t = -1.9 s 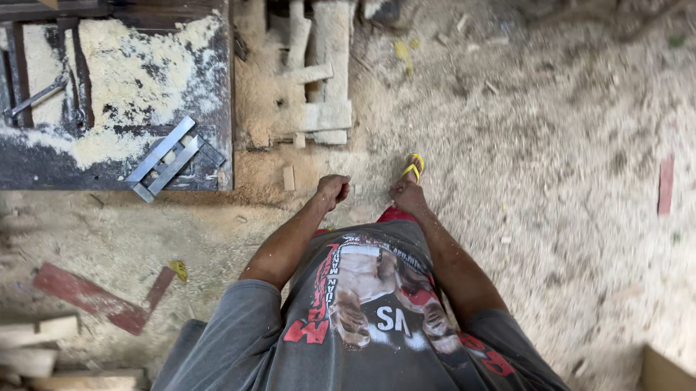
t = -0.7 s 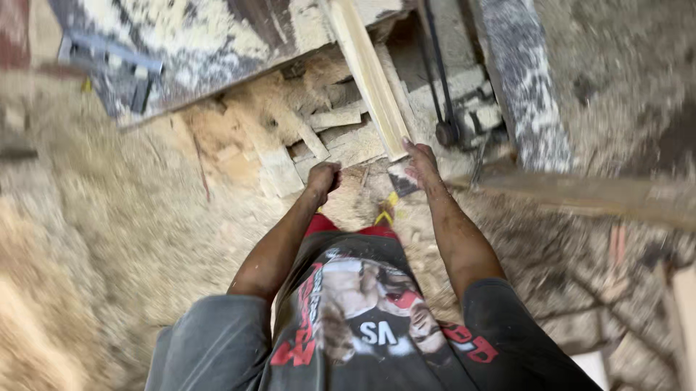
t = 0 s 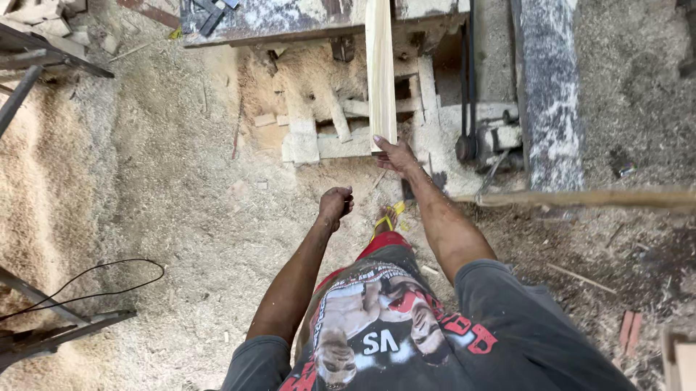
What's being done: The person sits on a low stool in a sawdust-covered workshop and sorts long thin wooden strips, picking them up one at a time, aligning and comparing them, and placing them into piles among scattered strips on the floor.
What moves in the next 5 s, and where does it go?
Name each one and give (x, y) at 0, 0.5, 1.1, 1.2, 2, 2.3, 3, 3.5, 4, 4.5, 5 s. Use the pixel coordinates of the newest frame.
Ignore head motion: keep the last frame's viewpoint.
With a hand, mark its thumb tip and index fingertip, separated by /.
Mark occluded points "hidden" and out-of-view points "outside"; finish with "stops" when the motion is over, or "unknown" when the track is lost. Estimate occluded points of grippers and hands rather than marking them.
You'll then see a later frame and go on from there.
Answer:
long pale wooden plank: (381, 65) (368, 187) (392, 275) (400, 299) outside outside (397, 382) outside outside outside outside
left hand: (351, 186)/(350, 191) (341, 270)/(337, 276) (402, 364)/(408, 363) outside outside outside outside outside outside outside outside
right hand: (371, 134)/(380, 138) (356, 277)/(362, 271) (400, 379)/(405, 367) outside outside outside outside outside outside outside outside

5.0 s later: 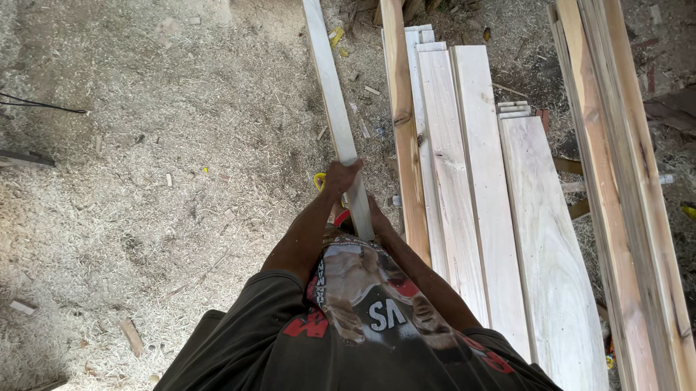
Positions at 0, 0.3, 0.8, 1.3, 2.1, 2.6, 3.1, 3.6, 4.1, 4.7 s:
long pale wooden plank: (338, 114) (337, 113) (332, 116) (329, 108) (325, 100) (323, 96) (322, 94) (321, 90) (320, 85) (319, 77)
left hand: (362, 163)/(352, 173) (363, 164)/(342, 171) (355, 160)/(340, 166) (349, 156)/(341, 170) (343, 157)/(336, 173) (339, 151)/(331, 167) (338, 147)/(330, 163) (336, 143)/(327, 158) (335, 138)/(330, 155) (334, 132)/(324, 147)
right hand: (353, 205)/(353, 194) (356, 207)/(356, 197) (354, 198)/(347, 199) (359, 192)/(345, 206) (358, 193)/(346, 211) (354, 187)/(340, 203) (349, 190)/(344, 193) (350, 180)/(340, 186) (345, 180)/(340, 178) (346, 171)/(338, 173)

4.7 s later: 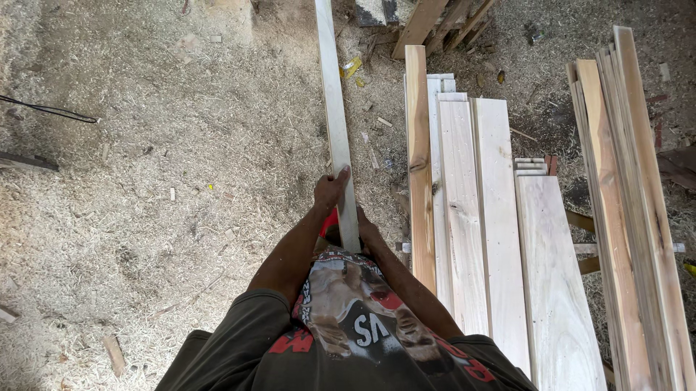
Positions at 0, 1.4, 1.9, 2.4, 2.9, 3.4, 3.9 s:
long pale wooden plank: (337, 114) (334, 100) (333, 92) (330, 85) (329, 79) (332, 73) (330, 61)
left hand: (347, 169)/(335, 181) (344, 155)/(336, 171) (344, 149)/(336, 167) (341, 142)/(335, 163) (341, 136)/(336, 156) (351, 143)/(345, 152) (351, 144)/(346, 153)
right hand: (355, 209)/(347, 209) (351, 194)/(341, 198) (339, 198)/(343, 186) (343, 186)/(341, 183) (344, 173)/(338, 175) (356, 175)/(340, 191) (349, 172)/(341, 175)

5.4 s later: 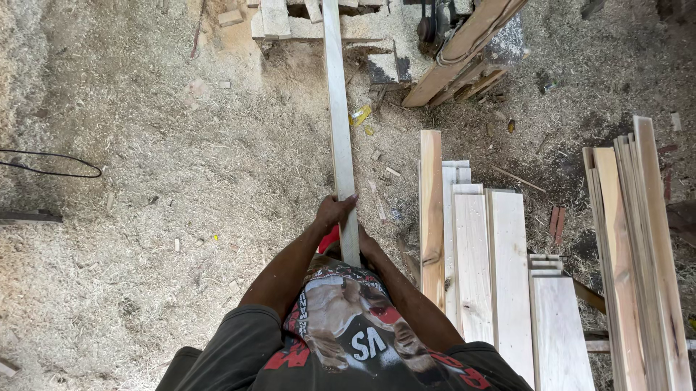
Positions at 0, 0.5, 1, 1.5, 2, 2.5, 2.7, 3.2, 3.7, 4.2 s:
long pale wooden plank: (340, 122) (339, 107) (339, 100) (338, 90) (337, 77) (336, 67) (335, 62) (335, 60) (337, 66) (336, 52)
left hand: (356, 196)/(342, 202) (355, 185)/(343, 194) (356, 177)/(349, 189) (355, 169)/(346, 179) (354, 157)/(345, 170) (352, 145)/(337, 157) (351, 140)/(338, 154) (351, 134)/(338, 147) (352, 138)/(344, 146) (352, 125)/(341, 139)
right hand: (353, 220)/(343, 223) (356, 209)/(339, 218) (356, 199)/(338, 212) (353, 189)/(339, 198) (353, 178)/(336, 194) (351, 167)/(334, 183) (351, 162)/(335, 179) (350, 154)/(336, 177) (353, 155)/(339, 183) (350, 143)/(337, 166)

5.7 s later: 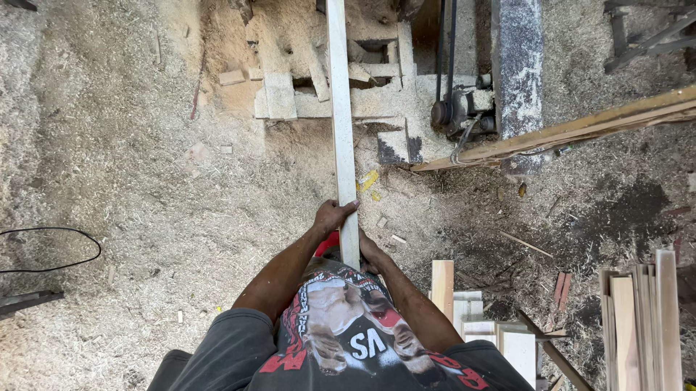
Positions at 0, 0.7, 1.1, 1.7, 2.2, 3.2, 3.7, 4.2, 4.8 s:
long pale wooden plank: (343, 119) (341, 95) (341, 87) (340, 72) (339, 59) (470, 29) stops
left hand: (357, 204)/(342, 210) (356, 187)/(343, 195) (356, 178)/(343, 187) (354, 160)/(342, 170) (353, 146)/(337, 157) (215, 58)/(220, 74) outside outside outside
right hand: (357, 221)/(340, 237) (354, 205)/(337, 223) (355, 196)/(339, 218) (353, 180)/(338, 199) (352, 164)/(336, 187) (247, 67)/(273, 73) outside outside outside

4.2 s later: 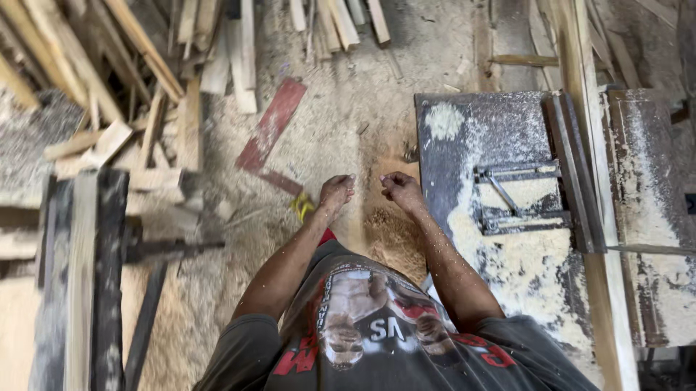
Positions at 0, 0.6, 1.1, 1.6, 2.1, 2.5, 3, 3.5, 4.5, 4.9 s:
long pale wooden plank: (596, 185) (596, 185) (596, 185) (575, 119) (558, 107) (560, 89) (557, 84) (552, 79) (553, 59) (552, 58)
thin wooden offcut strip: hidden hidden hidden (562, 122) (551, 100) (540, 89) (538, 78) (533, 73) (534, 54) (534, 50)
left hand: (357, 171)/(357, 173) (451, 57)/(448, 63) (509, 39)/(503, 48) (546, 47)/(558, 52) (537, 35)/(520, 47) (545, 27)/(526, 39) (541, 23)/(523, 35) (537, 19)/(520, 31) (539, 2)/(522, 16) outside/(522, 16)
right hand: (379, 173)/(380, 179) (460, 82)/(450, 93) (513, 49)/(495, 59) (550, 51)/(521, 67) (540, 42)/(530, 35) (537, 40)/(516, 38) (537, 29)/(516, 32) (533, 26)/(511, 29) (533, 7)/(511, 10) (531, 1)/(510, 4)

